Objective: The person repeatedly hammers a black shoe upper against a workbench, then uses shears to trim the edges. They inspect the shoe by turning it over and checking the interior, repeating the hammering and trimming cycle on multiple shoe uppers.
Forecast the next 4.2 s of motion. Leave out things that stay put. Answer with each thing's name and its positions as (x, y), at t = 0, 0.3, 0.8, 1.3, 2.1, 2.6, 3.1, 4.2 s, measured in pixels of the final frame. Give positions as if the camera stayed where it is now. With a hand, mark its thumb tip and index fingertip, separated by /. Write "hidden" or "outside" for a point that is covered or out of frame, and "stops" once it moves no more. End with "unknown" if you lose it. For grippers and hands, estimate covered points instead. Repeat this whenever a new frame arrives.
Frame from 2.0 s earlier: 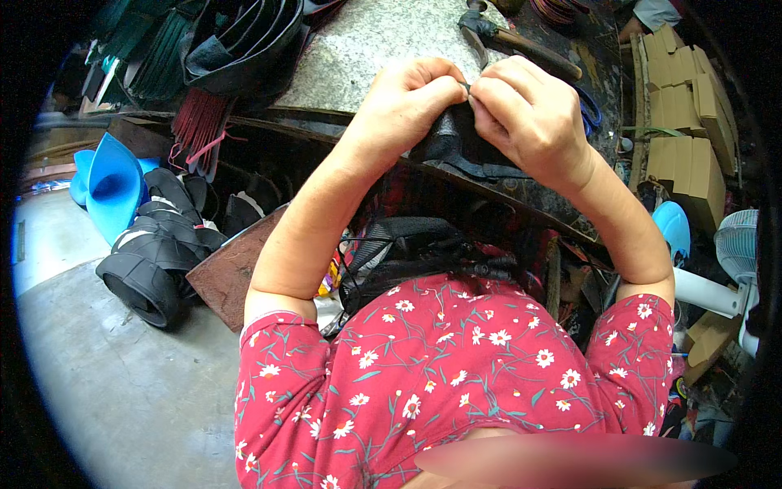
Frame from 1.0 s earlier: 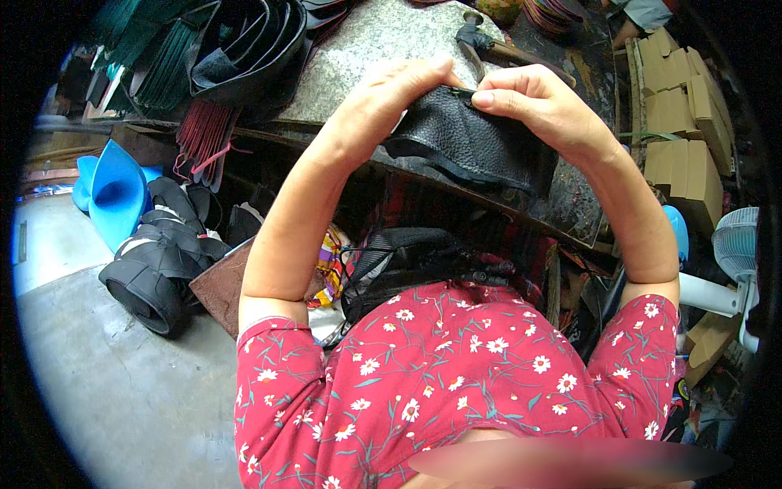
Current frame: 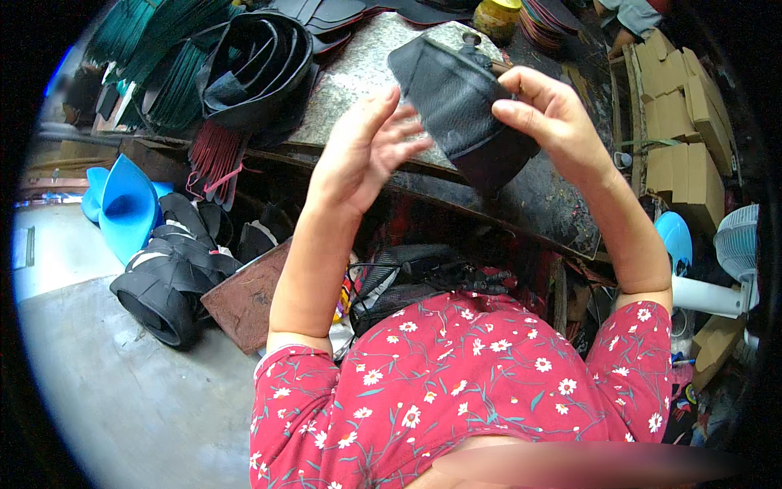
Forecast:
black leather shoe upper: (462, 112) (447, 139) (434, 116) (419, 105) (374, 79) (373, 81) (379, 84) (415, 69)
wooden-handled hammer: (484, 59) (484, 59) (484, 59) (484, 59) (507, 51) (448, 47) (444, 57) (485, 74)
left hand: (396, 88)/(402, 79) (421, 76)/(416, 67) (333, 55)/(371, 57) (359, 88)/(381, 76) (345, 71)/(346, 67) (357, 80)/(354, 72) (362, 82)/(361, 73) (359, 40)/(379, 39)
right hand: (497, 107)/(488, 101) (466, 143)/(451, 147) (508, 143)/(478, 100) (483, 124)/(474, 104) (516, 69)/(518, 51) (469, 63)/(462, 38) (465, 73)/(460, 53) (507, 88)/(502, 66)

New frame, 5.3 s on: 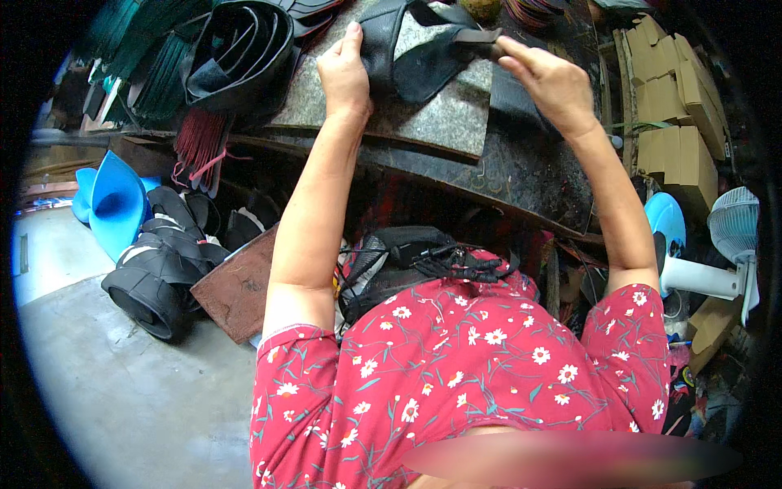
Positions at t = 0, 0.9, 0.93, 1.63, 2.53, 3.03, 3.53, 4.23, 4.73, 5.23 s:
black leather shoe upper: (409, 51) (401, 51) (402, 49) (406, 48) (425, 60) (422, 51) (432, 57) (453, 55) (440, 58) (424, 79)
wooden-handled hammer: (486, 46) (476, 70) (477, 65) (438, 80) (464, 83) (451, 81) (458, 80) (468, 85) (448, 88) (439, 50)
left hand: (352, 23)/(372, 44) (346, 18)/(362, 22) (347, 15)/(363, 19) (369, 18)/(379, 22) (370, 30)/(379, 34) (378, 48)/(359, 49) (388, 78)/(375, 71) (396, 69)/(376, 70) (384, 85)/(363, 86) (376, 85)/(361, 85)
right hand: (501, 65)/(495, 44) (505, 70)/(497, 45) (499, 74)/(492, 49) (459, 101)/(454, 76) (486, 89)/(483, 64) (472, 100)/(470, 76) (483, 89)/(477, 65) (486, 104)/(483, 81) (467, 101)/(461, 76) (456, 85)/(446, 59)

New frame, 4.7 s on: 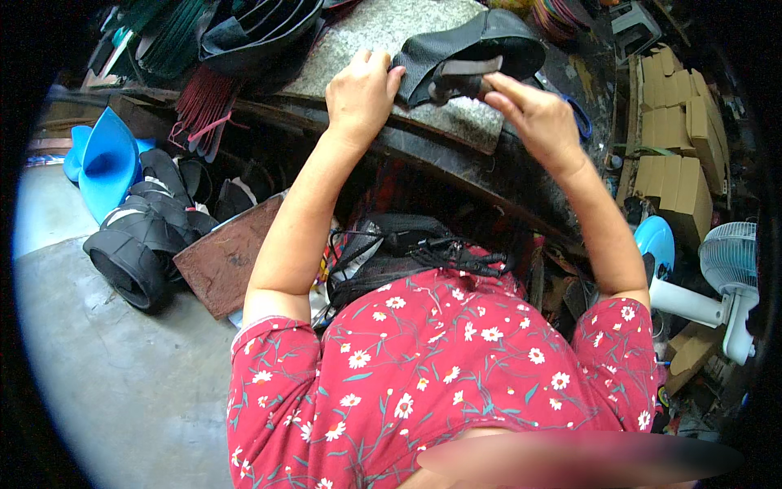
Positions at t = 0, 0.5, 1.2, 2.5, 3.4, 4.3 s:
black leather shoe upper: (464, 51) (445, 70) (445, 64) (439, 35) (447, 42) (449, 41)
wooden-handled hammer: (470, 82) (470, 41) (493, 48) (517, 77) (505, 62) (519, 42)
left hand: (404, 69)/(383, 67) (396, 68)/(380, 65) (394, 69)/(379, 65) outside (440, 71)/(402, 11) (449, 66)/(405, 20)
right hand: (488, 97)/(485, 73) (484, 79)/(477, 52) (508, 77)/(503, 50) (527, 93)/(524, 73) (510, 85)/(509, 62) (521, 69)/(521, 48)

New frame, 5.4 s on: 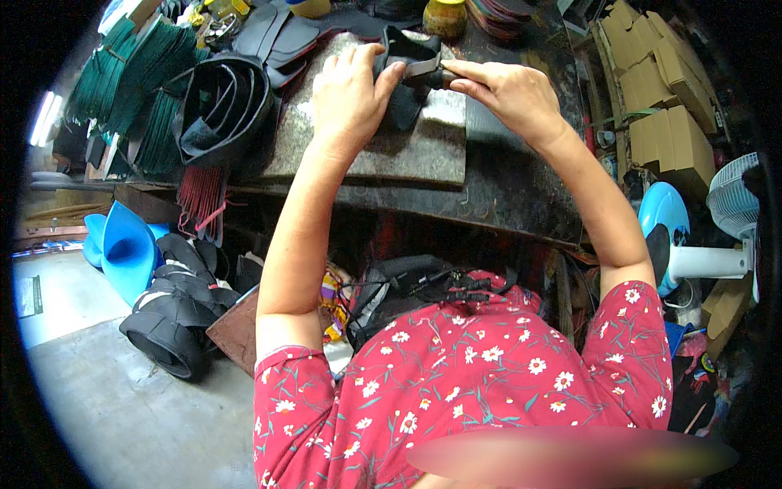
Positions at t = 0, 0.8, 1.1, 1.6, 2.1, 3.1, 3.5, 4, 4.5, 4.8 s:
black leather shoe upper: (407, 73) (384, 97) (311, 55) (187, 103) (202, 81) hidden hidden hidden hidden hidden
wooden-handled hammer: (433, 77) (535, 78) stops
black leather shoe upper: hidden outside outside outside outside (389, 90) (408, 104) (415, 102) (409, 98) (409, 97)
nested bundle of black shoe uppers: (225, 108) (225, 108) (225, 108) (225, 108) (225, 108) (238, 97) (247, 96) (261, 94) (257, 95) (254, 99)
left hand: (399, 67)/(377, 50) (380, 65)/(379, 66) (282, 88)/(261, 57) (211, 141)/(170, 143) (234, 99)/(203, 90) (212, 107)/(206, 95) (213, 105)/(213, 93) (231, 97)/(228, 96) (239, 94)/(230, 96) (262, 111)/(231, 101)
right hand: (457, 86)/(452, 63) (503, 90)/(498, 67) (348, 116)/(324, 83) (230, 91)/(205, 75) (235, 55)/(221, 48) (437, 102)/(419, 85) (451, 119)/(431, 103) (453, 112)/(434, 97) (447, 114)/(433, 98) (447, 116)/(433, 99)

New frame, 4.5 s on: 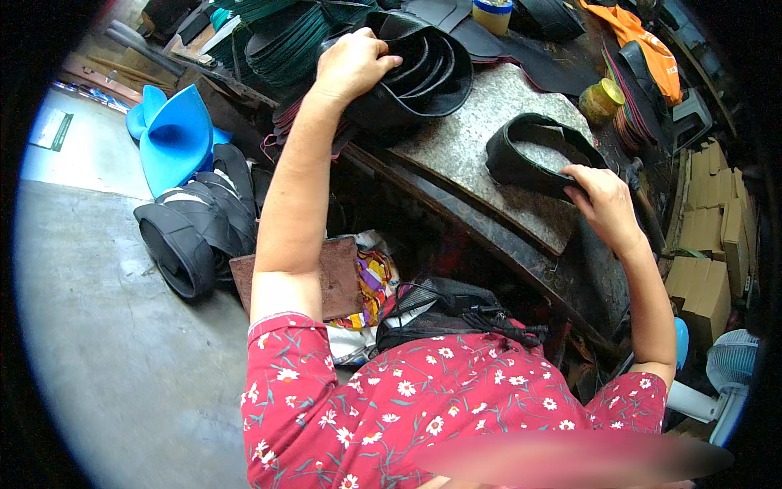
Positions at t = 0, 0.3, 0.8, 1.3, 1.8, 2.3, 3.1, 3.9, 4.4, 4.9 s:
black leather shoe upper: (541, 155) (542, 155) (543, 152) (545, 162) (531, 224) (528, 157) (525, 165) (520, 165) (537, 165) (538, 162)
black leather shoe upper: (635, 67) (635, 67) (635, 67) (635, 67) (635, 67) (631, 61) (646, 130) (670, 183) stops
nested bundle of black shoe uppers: (409, 68) (406, 71) (408, 78) (386, 79) stops
left hand: (402, 59)/(386, 54) (418, 89)/(387, 59) (423, 96)/(386, 69) (512, 183)/(519, 124) (518, 216)/(531, 195) (513, 204)/(528, 192) (520, 206)/(531, 195) (504, 197)/(522, 182) (523, 185)/(524, 183) (519, 181)/(520, 175)
right hand: (571, 190)/(569, 171) (570, 191)/(568, 173) (570, 193)/(570, 175) (566, 202)/(570, 182) (592, 224)/(600, 201) (639, 65)/(654, 61) (651, 147)/(662, 123) (574, 192)/(560, 169) (573, 199)/(568, 181) (568, 240)/(569, 231)

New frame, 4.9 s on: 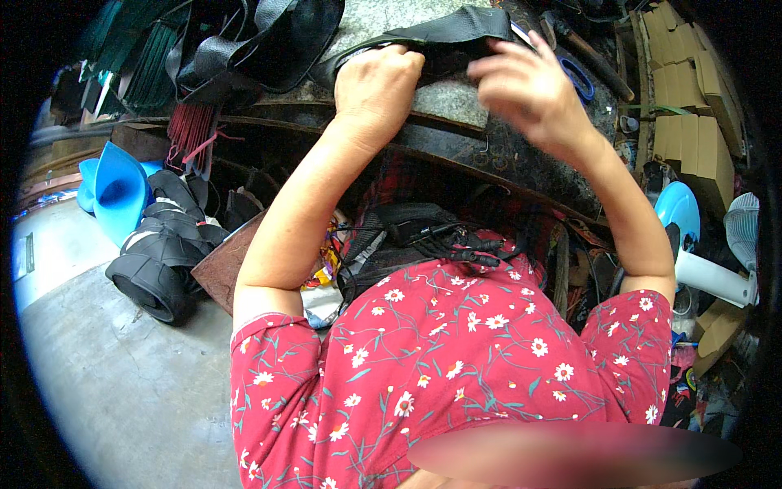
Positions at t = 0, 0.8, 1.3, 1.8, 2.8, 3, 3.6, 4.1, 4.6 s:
wooden-handled hammer: (579, 46) (571, 41) (572, 28) (533, 44) (506, 65) (555, 29) (514, 67) (521, 58) (508, 51)
black leather shoe upper: (428, 43) (415, 48) (407, 53) (403, 53) (402, 63) (405, 66) (401, 67) (408, 55) (422, 43)
left hand: (409, 70)/(410, 63) (429, 85)/(441, 65) (439, 91)/(453, 81) (447, 83)/(452, 78) (419, 113)/(423, 107) (420, 115)/(424, 110) (416, 110)/(419, 104) (426, 99)/(429, 95) (442, 80)/(439, 72)
right hand: (488, 110)/(485, 99) (579, 60)/(590, 39) (584, 61)/(583, 36) (544, 81)/(540, 51) (532, 87)/(526, 54) (559, 79)/(555, 40) (535, 97)/(531, 66) (551, 83)/(551, 49) (536, 81)/(532, 49)

